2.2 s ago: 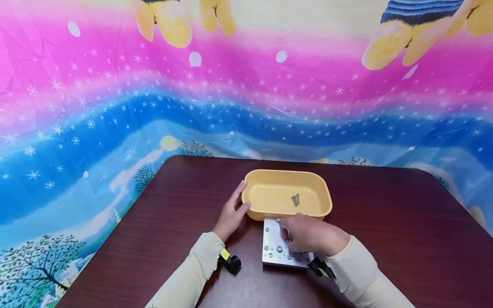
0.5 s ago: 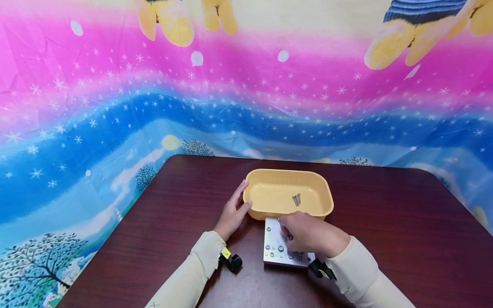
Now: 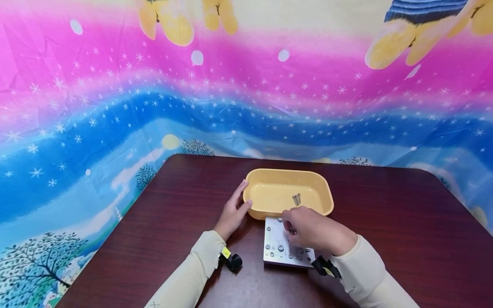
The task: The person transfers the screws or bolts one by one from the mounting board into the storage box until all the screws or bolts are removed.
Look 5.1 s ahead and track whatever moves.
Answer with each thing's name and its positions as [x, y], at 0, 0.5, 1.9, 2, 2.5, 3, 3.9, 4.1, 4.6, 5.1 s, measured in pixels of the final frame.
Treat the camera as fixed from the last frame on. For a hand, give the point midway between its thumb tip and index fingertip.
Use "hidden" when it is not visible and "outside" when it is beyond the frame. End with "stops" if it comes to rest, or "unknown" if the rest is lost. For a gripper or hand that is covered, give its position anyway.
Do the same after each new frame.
silver metal screw: [293, 231] [292, 225] [294, 200] stops
right hand: [293, 234] [290, 227] [297, 198] [296, 198] [293, 199] [293, 201] [293, 193] [290, 202] [296, 254] [299, 257]

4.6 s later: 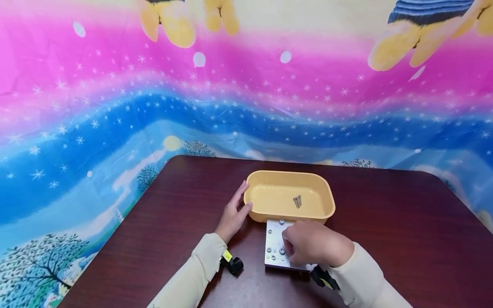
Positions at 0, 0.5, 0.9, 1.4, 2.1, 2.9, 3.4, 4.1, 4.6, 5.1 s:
silver metal screw: hidden hidden hidden hidden [291, 250] [306, 204] [309, 202] [303, 200] stops
right hand: [297, 257] [300, 260] [297, 261] [292, 257] [290, 251] [309, 206] [311, 202] [306, 199] [308, 196] [294, 228]

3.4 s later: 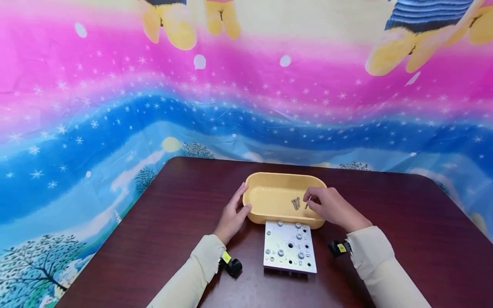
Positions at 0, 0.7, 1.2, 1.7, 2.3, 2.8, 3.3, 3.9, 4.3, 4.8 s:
right hand: [309, 203] [305, 201] [307, 197] [293, 229] [275, 259] stops

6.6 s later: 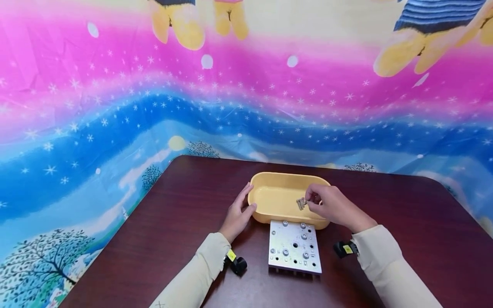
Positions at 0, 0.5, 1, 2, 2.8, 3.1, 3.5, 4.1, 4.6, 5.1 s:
right hand: [311, 203] [315, 198] [314, 199] [310, 195] [286, 226] [277, 247] stops

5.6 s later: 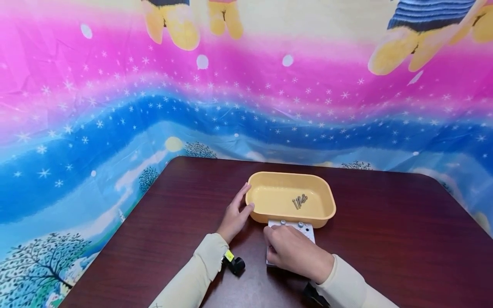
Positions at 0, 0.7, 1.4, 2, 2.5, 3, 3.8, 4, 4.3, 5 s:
silver metal screw: [271, 247] [275, 240] [299, 207] [307, 199] stops
right hand: [274, 250] [280, 236] [303, 205] [311, 196] [312, 199] [313, 198] [307, 191] [299, 197] [287, 208] [275, 231]

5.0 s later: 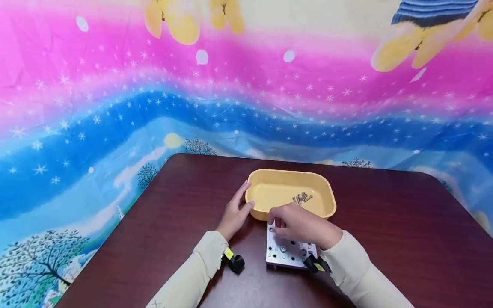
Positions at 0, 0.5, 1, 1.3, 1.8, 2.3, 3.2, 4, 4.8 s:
silver metal screw: [271, 229] [272, 228] [271, 227] [271, 227] [271, 226] [271, 226] [275, 221] [299, 203] [307, 199]
right hand: [274, 229] [273, 233] [272, 229] [272, 227] [272, 227] [272, 228] [278, 220] [302, 200] [313, 199]

